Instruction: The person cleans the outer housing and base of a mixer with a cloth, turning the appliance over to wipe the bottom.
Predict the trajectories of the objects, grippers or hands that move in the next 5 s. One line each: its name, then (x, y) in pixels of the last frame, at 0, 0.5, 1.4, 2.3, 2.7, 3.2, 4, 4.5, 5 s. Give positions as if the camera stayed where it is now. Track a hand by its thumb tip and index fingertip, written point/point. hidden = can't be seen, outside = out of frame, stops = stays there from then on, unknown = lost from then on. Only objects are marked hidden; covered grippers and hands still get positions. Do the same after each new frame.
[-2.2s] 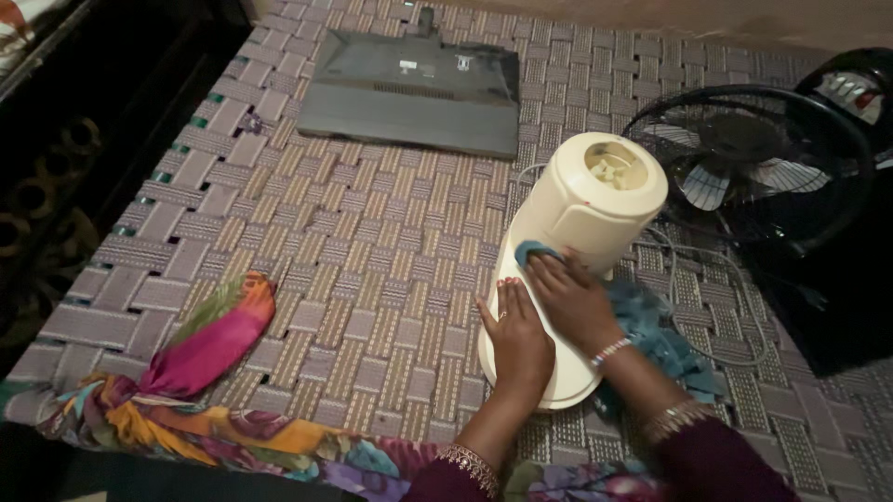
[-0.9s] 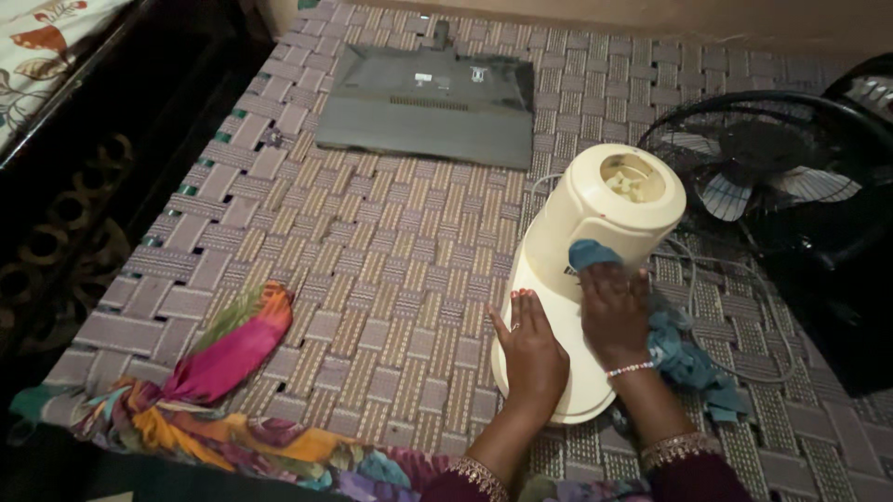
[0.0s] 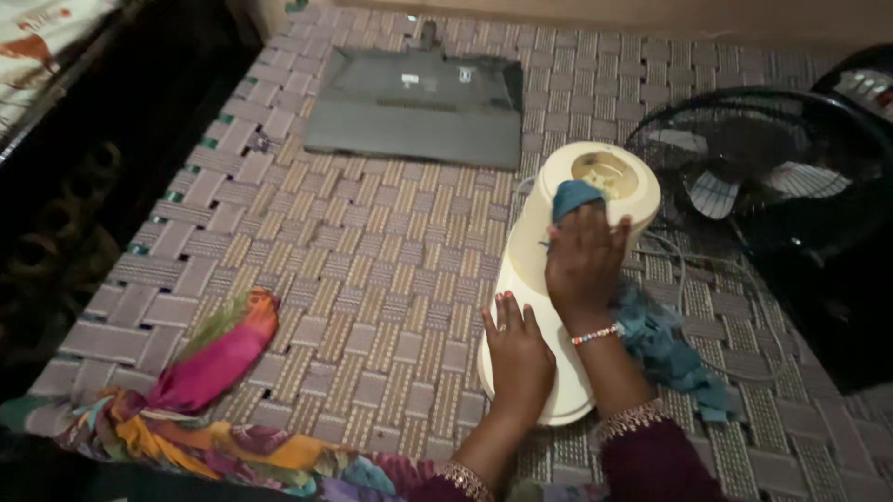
teal cleaning cloth: (645, 323) (634, 301) (645, 315) (639, 314) (637, 334) (642, 348) (665, 333) (675, 393) (680, 390)
left hand: (535, 335)/(522, 304) (533, 334)/(520, 304) (532, 334)/(517, 305) (514, 323)/(508, 296) (498, 320)/(473, 288) (570, 361)/(554, 329) (581, 374)/(561, 330) (582, 372)/(561, 329) (598, 414)/(576, 347)
right hand: (553, 229)/(570, 209) (634, 196)/(642, 177) (601, 250)/(634, 235) (517, 250)/(506, 227) (521, 329)/(511, 315) (568, 434)/(557, 411) (609, 339)/(615, 328) (590, 408)/(604, 399) (606, 377)/(615, 372)

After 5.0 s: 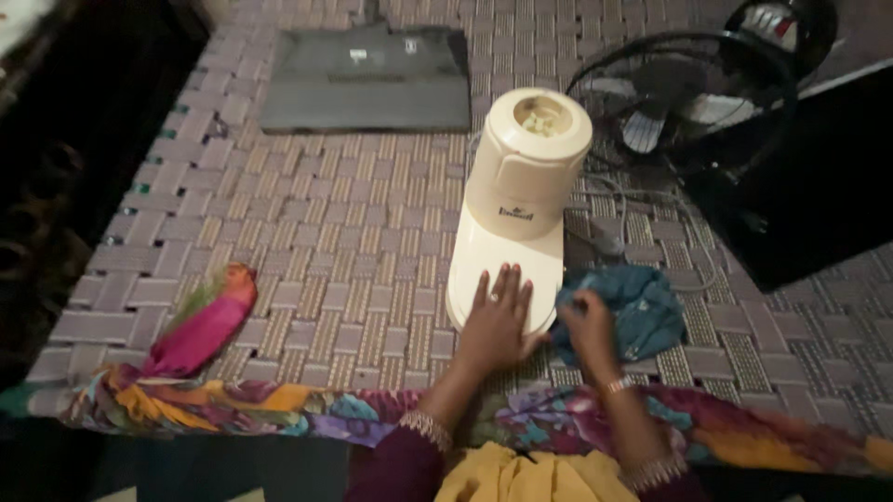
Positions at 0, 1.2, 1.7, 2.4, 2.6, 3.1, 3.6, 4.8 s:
cream mixer base: (518, 213) (496, 179) (442, 191) (452, 190) (485, 208) (510, 232) (504, 229) (500, 221)
teal cleaning cloth: (624, 312) (615, 300) (614, 303) (618, 300) (621, 299) (667, 315) (606, 284) (590, 289)
left hand: (548, 334)/(526, 278) (525, 291)/(540, 249) (457, 244)/(440, 207) (471, 252)/(424, 208) (488, 270)/(448, 216) (495, 304)/(457, 238) (485, 313)/(443, 269) (510, 306)/(470, 256)
right hand: (560, 309)/(569, 304) (658, 311)/(674, 310) (655, 308)/(674, 307) (684, 301)/(683, 309) (658, 299)/(705, 301) (739, 310)/(739, 313) (535, 249)/(552, 225) (530, 300)/(518, 263)

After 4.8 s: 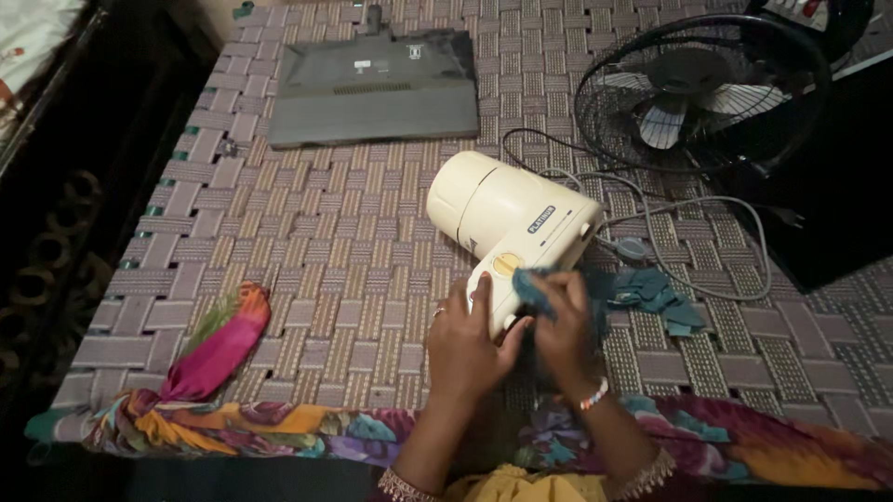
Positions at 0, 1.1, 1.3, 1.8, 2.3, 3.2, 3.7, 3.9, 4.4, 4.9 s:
cream mixer base: (509, 234) (494, 235) (490, 233) (493, 232) (489, 239) (492, 234) (503, 237) stops
teal cleaning cloth: (607, 300) (581, 304) (566, 300) (571, 299) (571, 304) (588, 273) (615, 308) (591, 326) (622, 368) (626, 359)
right hand: (545, 312)/(531, 276) (535, 236)/(533, 224) (539, 232)/(536, 223) (532, 257)/(529, 243) (535, 220)/(535, 212) (558, 188)/(564, 174) (570, 288)/(553, 264) (571, 335)/(575, 310) (691, 308)/(686, 314) (679, 301)/(677, 317)

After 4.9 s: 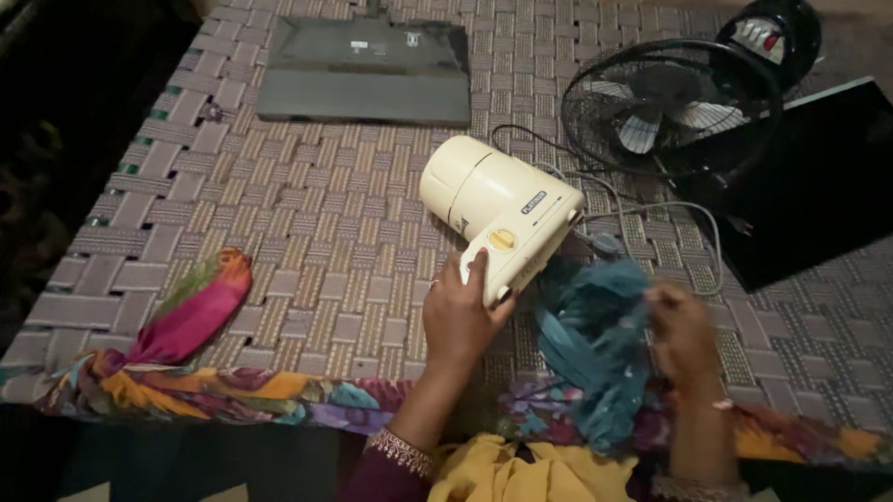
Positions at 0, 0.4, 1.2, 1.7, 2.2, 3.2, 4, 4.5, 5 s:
teal cleaning cloth: (597, 342) (601, 315) (584, 294) (573, 299) (569, 295) (601, 291) (605, 291) (588, 296) (592, 298)
left hand: (511, 299)/(482, 250) (512, 305)/(483, 255) (515, 314)/(475, 255) (516, 307)/(465, 253) (516, 313)/(466, 253) (516, 306)/(458, 245) stops
right hand: (648, 291)/(645, 306) (668, 246)/(652, 251) (494, 240)/(515, 240) (498, 242)/(516, 241) (507, 249)/(517, 239) (532, 267)/(524, 246) (530, 284)/(506, 257) (513, 329)/(494, 289) (518, 326)/(500, 286)

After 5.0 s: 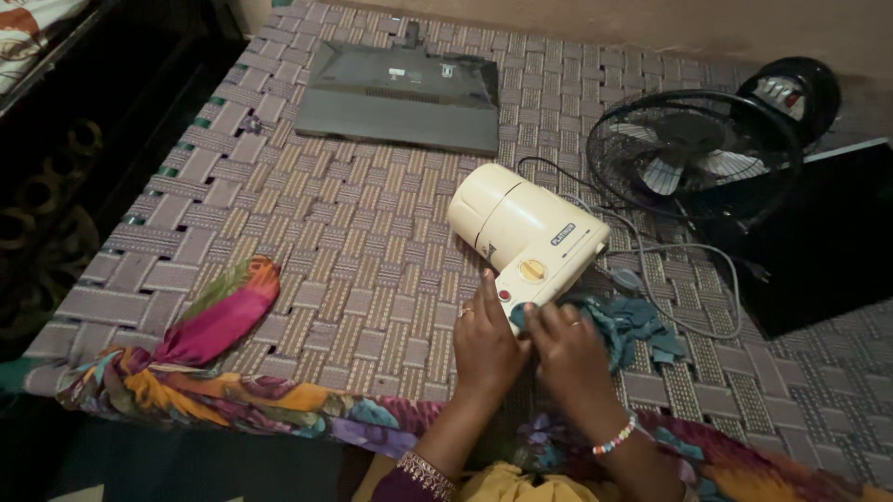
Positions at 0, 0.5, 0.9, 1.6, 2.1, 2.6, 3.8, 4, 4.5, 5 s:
cream mixer base: (526, 240) (525, 236) (525, 235) (528, 237) (527, 238) (528, 239) (531, 237) (532, 235) (537, 231) (537, 224)
left hand: (529, 313)/(483, 271) (540, 328)/(483, 270) (534, 336)/(479, 270) (532, 336)/(482, 272) (533, 332)/(484, 272) (528, 325)/(478, 275) (531, 332)/(504, 280) (536, 325)/(502, 278) (539, 318)/(503, 272) (534, 297)/(505, 263)
right hand: (541, 350)/(527, 309) (521, 285)/(506, 267) (538, 315)/(513, 287) (534, 325)/(514, 285) (527, 302)/(511, 271) (541, 326)/(515, 302) (576, 279)/(567, 261) (562, 289)/(564, 270) (568, 298)/(563, 269) (549, 300)/(556, 271)

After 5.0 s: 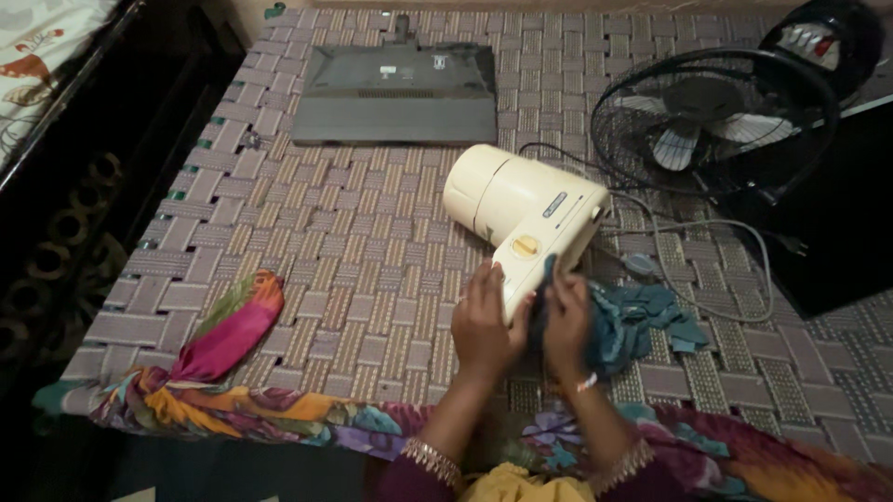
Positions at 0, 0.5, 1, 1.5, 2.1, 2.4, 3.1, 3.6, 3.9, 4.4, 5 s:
cream mixer base: (525, 219) (531, 208) (527, 214) (528, 210) (530, 212) (526, 212) (526, 213) (532, 213) (531, 213) (543, 232) (544, 278)
teal cleaning cloth: (625, 321) (622, 315) (618, 320) (611, 322) (618, 325) (604, 327) (611, 327) (608, 323) (608, 318) (613, 315) (615, 310)
left hand: (528, 295)/(495, 262) (509, 284)/(499, 256) (510, 279)/(498, 255) (500, 271)/(497, 248) (492, 290)/(488, 261) (490, 288)/(486, 262) (488, 288)/(486, 260) (508, 301)/(487, 266) (524, 312)/(477, 266) (526, 289)/(490, 243) (489, 304)/(461, 265)
right hand: (551, 294)/(555, 264) (538, 307)/(542, 281) (537, 290)/(541, 284) (524, 323)/(520, 308) (528, 304)/(528, 277) (515, 331)/(510, 307) (506, 316)/(506, 281) (499, 360)/(501, 345) (532, 339)/(528, 322) (592, 316)/(598, 305) (630, 295)/(610, 294)

